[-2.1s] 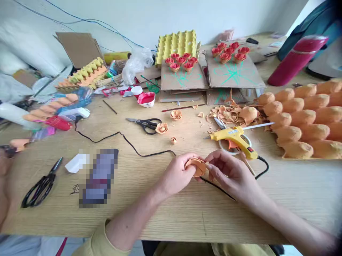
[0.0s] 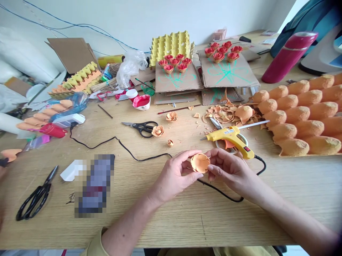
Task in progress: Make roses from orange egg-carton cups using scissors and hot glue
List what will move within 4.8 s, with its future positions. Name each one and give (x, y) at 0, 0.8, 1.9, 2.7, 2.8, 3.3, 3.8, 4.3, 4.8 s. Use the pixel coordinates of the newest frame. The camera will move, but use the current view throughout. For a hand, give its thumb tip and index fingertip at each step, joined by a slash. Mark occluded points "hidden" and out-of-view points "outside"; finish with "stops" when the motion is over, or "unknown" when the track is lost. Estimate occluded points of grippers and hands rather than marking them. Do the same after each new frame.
orange egg-carton petal cup: (200, 163) (199, 163) (186, 165) (191, 161) (192, 162) (191, 158) stops
yellow hot glue gun: (231, 136) (231, 136) (231, 136) (229, 134) (229, 134) (231, 129) (239, 130) (234, 135) (230, 147)
left hand: (203, 175)/(203, 154) (204, 174)/(203, 155) (188, 169)/(194, 163) (196, 165)/(195, 155) (199, 171)/(196, 153) (196, 170)/(195, 150) (169, 147)/(170, 136) (171, 143)/(169, 138) (178, 147)/(177, 142)
right hand: (206, 164)/(204, 163) (204, 168)/(203, 164) (203, 175)/(200, 167) (232, 148)/(238, 141) (232, 147)/(238, 141) (233, 145)/(232, 138) (243, 147)/(240, 157) (239, 151)/(225, 155) (237, 158)/(218, 161)

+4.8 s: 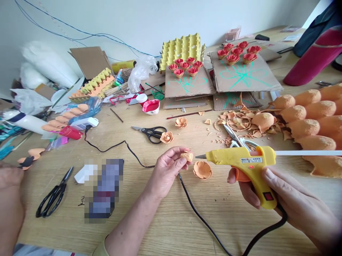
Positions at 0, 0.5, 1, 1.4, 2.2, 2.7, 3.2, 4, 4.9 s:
yellow hot glue gun: (249, 162) (247, 165) (246, 167) (248, 167) (248, 169) (247, 169) (248, 168) stops
right hand: (259, 176)/(234, 177) (257, 180)/(235, 181) (253, 185)/(233, 190) (253, 181)/(234, 188) (253, 180)/(237, 194) (252, 179)/(239, 194) (253, 176)/(240, 191) (254, 179)/(239, 191) (255, 178)/(243, 192)

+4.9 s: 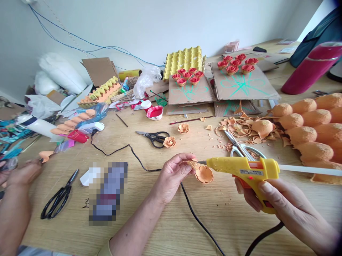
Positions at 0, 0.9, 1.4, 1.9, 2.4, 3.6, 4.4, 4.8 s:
small orange rolled rose bud: (193, 164) (192, 165) (192, 165) (192, 164) (191, 162) (179, 151) (179, 153) (199, 170)
yellow hot glue gun: (250, 171) (249, 172) (249, 172) (250, 170) (246, 171) (248, 149) (243, 151) (242, 152)
left hand: (193, 166)/(194, 159) (195, 166)/(194, 159) (194, 166)/(193, 159) (193, 165)/(193, 158) (191, 164)/(191, 157) (182, 156)/(182, 154) (179, 155)/(177, 149) (196, 172)/(202, 166)
right hand: (255, 182)/(244, 196) (254, 185)/(238, 194) (254, 185)/(238, 194) (255, 184)/(240, 194) (253, 185)/(240, 196) (244, 166)/(249, 161) (244, 159)/(252, 161) (237, 171)/(236, 170)

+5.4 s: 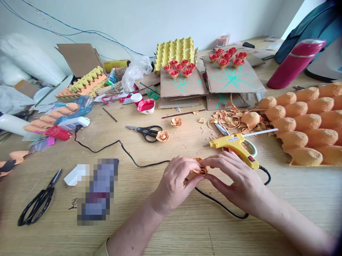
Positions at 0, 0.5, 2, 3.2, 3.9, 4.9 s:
small orange rolled rose bud: (201, 166) (242, 145) (203, 173) (204, 172) (202, 172) (205, 171)
left hand: (203, 175)/(202, 173) (202, 176)/(197, 155) (209, 183)/(209, 165) (209, 183)/(208, 165) (208, 184)/(207, 164) (203, 180)/(202, 167)
right hand: (207, 174)/(203, 169) (246, 147)/(241, 138) (210, 174)/(203, 175) (209, 174)/(203, 173) (208, 175)/(200, 175) (215, 167)/(208, 164)

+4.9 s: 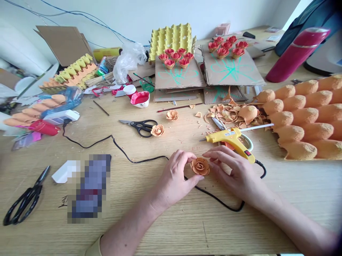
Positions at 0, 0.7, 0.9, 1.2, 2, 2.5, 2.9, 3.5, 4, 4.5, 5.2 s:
orange egg-carton petal cup: (200, 166) (198, 167) (196, 168) (196, 168) (196, 168) (197, 168) (196, 168) (196, 168) (172, 143) (173, 129) (175, 128)
small orange rolled rose bud: (200, 166) (198, 167) hidden hidden hidden (198, 168) (198, 168) (197, 168) (172, 143) (174, 128) (175, 127)
orange egg-carton inner petal layer: (172, 114) (172, 114) (172, 114) (172, 114) (172, 114) (172, 114) (172, 114) (172, 114) (172, 114) (172, 114) (177, 126)
left hand: (198, 175)/(197, 162) (200, 178)/(201, 159) (201, 177)/(201, 160) (202, 177)/(202, 160) (202, 177)/(202, 160) (201, 180)/(202, 159) (202, 178)/(202, 161) (202, 178)/(201, 160) (173, 148)/(171, 136) (174, 134)/(171, 125) (180, 117)/(173, 110)
right hand: (211, 163)/(203, 159) (208, 168)/(198, 167) (201, 171)/(194, 171) (200, 171)/(193, 172) (201, 172)/(194, 171) (202, 172)/(194, 169) (200, 173)/(195, 173) (203, 171)/(194, 169) (212, 168)/(202, 165) (219, 172)/(210, 175) (218, 173)/(209, 176)

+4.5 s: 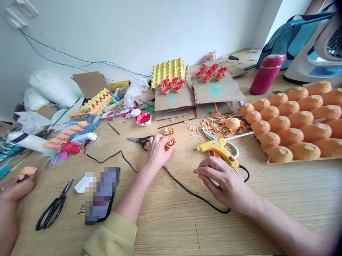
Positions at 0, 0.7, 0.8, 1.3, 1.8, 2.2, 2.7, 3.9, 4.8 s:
orange egg-carton outer petal cup: (169, 132) (171, 130) (172, 132) (176, 151) (186, 172) (186, 174) (186, 173) (176, 159) (176, 159)
orange egg-carton inner petal layer: (169, 130) (172, 140) (173, 141) (176, 151) (186, 171) (188, 174) (193, 175) (193, 173) (190, 172)
left hand: (172, 146)/(169, 139) (176, 131)/(171, 126) (175, 133)/(172, 128) (181, 153)/(182, 144) (195, 181)/(192, 159) (192, 180)/(193, 162) (189, 178)/(192, 162) (195, 180)/(194, 168) (194, 178)/(191, 168)
right hand: (202, 176)/(195, 178) (201, 176)/(196, 180) (202, 176)/(196, 180) (208, 170)/(201, 172) (201, 173)/(194, 173) (194, 171)/(191, 171) (199, 169)/(199, 174) (200, 171)/(196, 172) (198, 179)/(189, 174)

